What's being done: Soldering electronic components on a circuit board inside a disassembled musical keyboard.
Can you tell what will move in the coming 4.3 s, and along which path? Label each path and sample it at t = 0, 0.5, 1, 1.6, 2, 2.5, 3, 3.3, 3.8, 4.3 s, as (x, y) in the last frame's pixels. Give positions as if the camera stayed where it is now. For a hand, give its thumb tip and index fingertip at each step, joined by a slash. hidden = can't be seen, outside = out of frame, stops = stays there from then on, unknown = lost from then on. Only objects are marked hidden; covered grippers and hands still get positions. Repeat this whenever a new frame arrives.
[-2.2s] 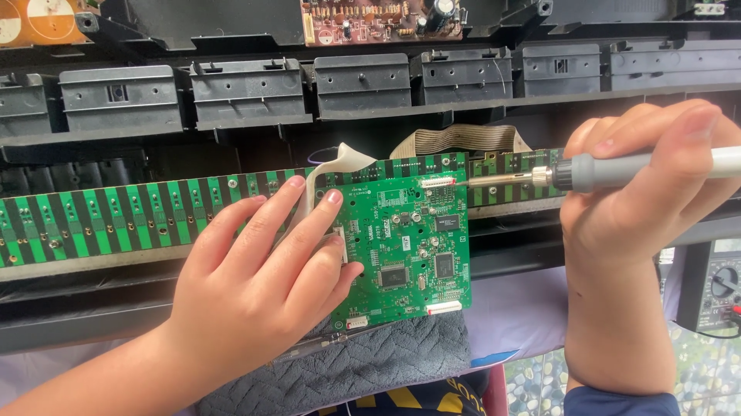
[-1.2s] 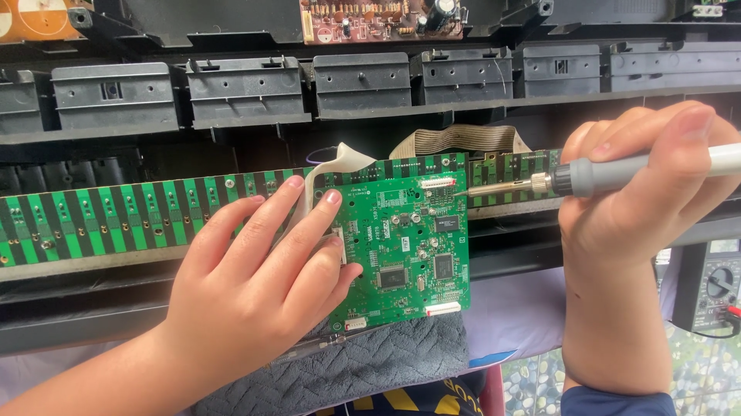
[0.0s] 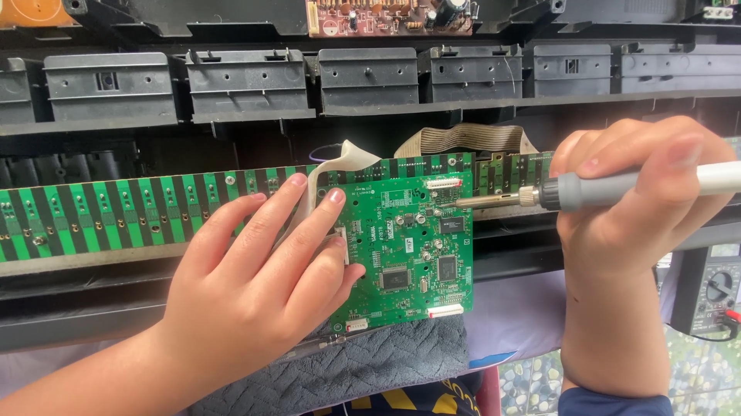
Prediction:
soldering iron with gray grip: (589, 191) (598, 179) (593, 185) (589, 185) (586, 192) (598, 179) (597, 178) (604, 180) (616, 178) (607, 181)
right hand: (687, 138)/(601, 177) (718, 144)/(617, 164) (710, 147)/(611, 167) (708, 161)/(603, 165) (700, 166)/(599, 173) (716, 158)/(616, 159) (717, 154)/(615, 156) (721, 143)/(619, 164) (703, 122)/(632, 165) (700, 119)/(622, 168)

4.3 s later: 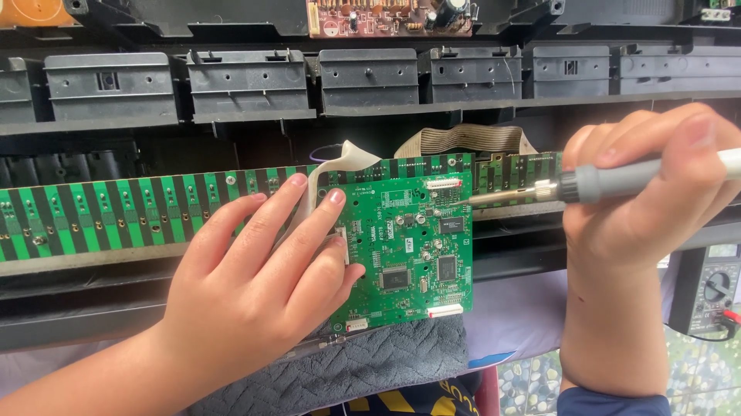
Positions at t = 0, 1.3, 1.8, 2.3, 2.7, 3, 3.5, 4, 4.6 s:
soldering iron with gray grip: (607, 181) (606, 178) (607, 173) (596, 186) (597, 189) (596, 191) (596, 197) (591, 201) (587, 196)
right hand: (699, 119)/(621, 168) (707, 123)/(628, 168) (714, 124)/(629, 164) (704, 146)/(614, 172) (704, 151)/(618, 176) (704, 161)/(621, 179) (702, 161)/(619, 182) (693, 157)/(602, 187) (682, 144)/(599, 184)

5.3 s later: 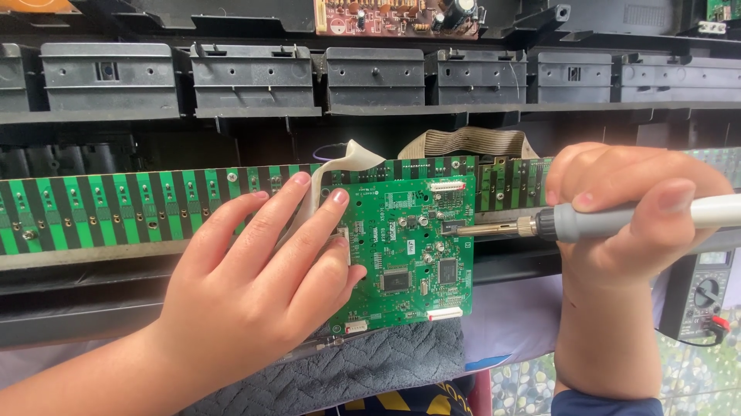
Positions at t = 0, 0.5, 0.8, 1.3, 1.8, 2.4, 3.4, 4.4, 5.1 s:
soldering iron with gray grip: (586, 223) (597, 219) (617, 217) (617, 205) (587, 246) (576, 284) (579, 240) (607, 214) (601, 209)
right hand: (676, 187)/(597, 207) (702, 187)/(609, 203) (717, 167)/(634, 202) (718, 156)/(642, 190) (695, 239)/(600, 228) (682, 304)/(596, 272) (675, 233)/(596, 222) (711, 176)/(628, 199) (713, 181)/(623, 194)

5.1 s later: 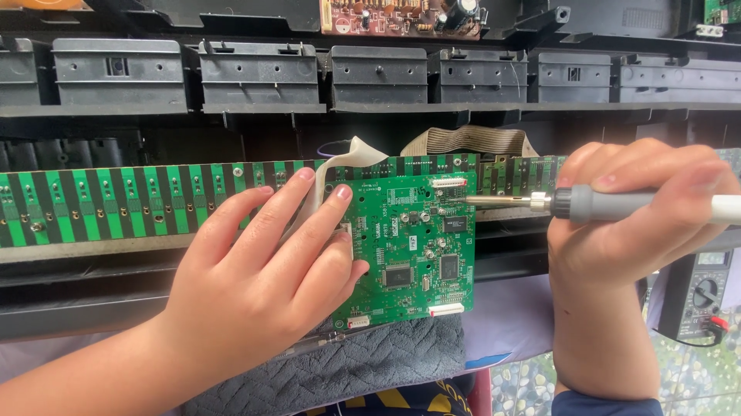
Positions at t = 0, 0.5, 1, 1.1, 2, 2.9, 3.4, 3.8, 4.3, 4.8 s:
soldering iron with gray grip: (601, 205) (609, 200) (618, 194) (622, 200) (600, 216) (563, 226) (571, 230) (574, 227) (591, 225) (577, 225)
right hand: (709, 175)/(622, 190) (723, 165)/(632, 183) (715, 154)/(637, 182) (727, 158)/(644, 186) (716, 181)/(619, 197) (642, 193)/(561, 215) (653, 189)/(575, 221) (649, 173)/(582, 219) (654, 170)/(598, 217) (638, 170)/(578, 215)

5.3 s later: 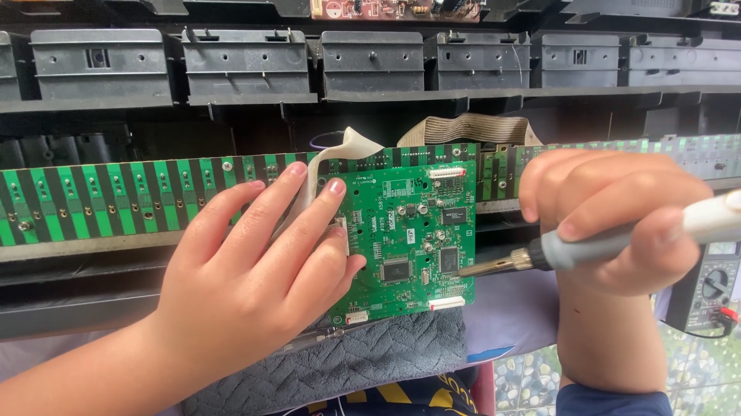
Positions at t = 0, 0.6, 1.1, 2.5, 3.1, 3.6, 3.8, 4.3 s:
right hand: (661, 216)/(572, 237) (669, 205)/(586, 240) (669, 220)/(572, 235) (679, 210)/(583, 235) (644, 230)/(564, 241) (667, 225)/(584, 238) (643, 241)/(565, 243) (649, 218)/(582, 240)

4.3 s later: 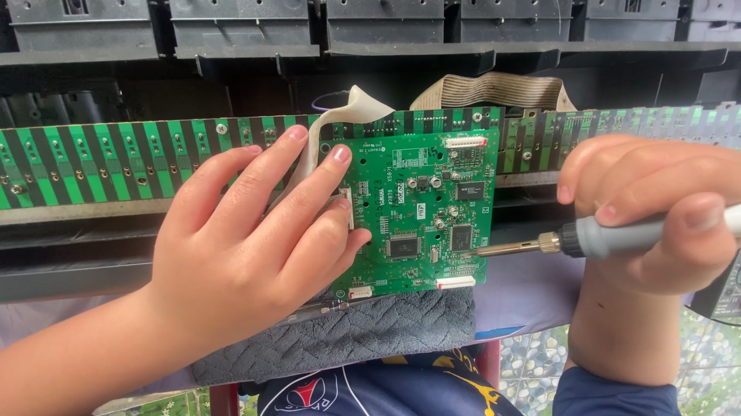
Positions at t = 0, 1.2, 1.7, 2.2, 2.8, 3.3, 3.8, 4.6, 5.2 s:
soldering iron with gray grip: (607, 235) (608, 236) (587, 239) (605, 237) (612, 232) (582, 249) (591, 248) (584, 252) (591, 251)
right hand: (704, 200)/(615, 221) (715, 197)/(613, 223) (681, 212)/(587, 225) (716, 204)/(609, 225) (711, 186)/(620, 220) (672, 240)/(583, 237) (670, 221)/(594, 237) (681, 247)/(583, 241) (667, 226)/(593, 239)

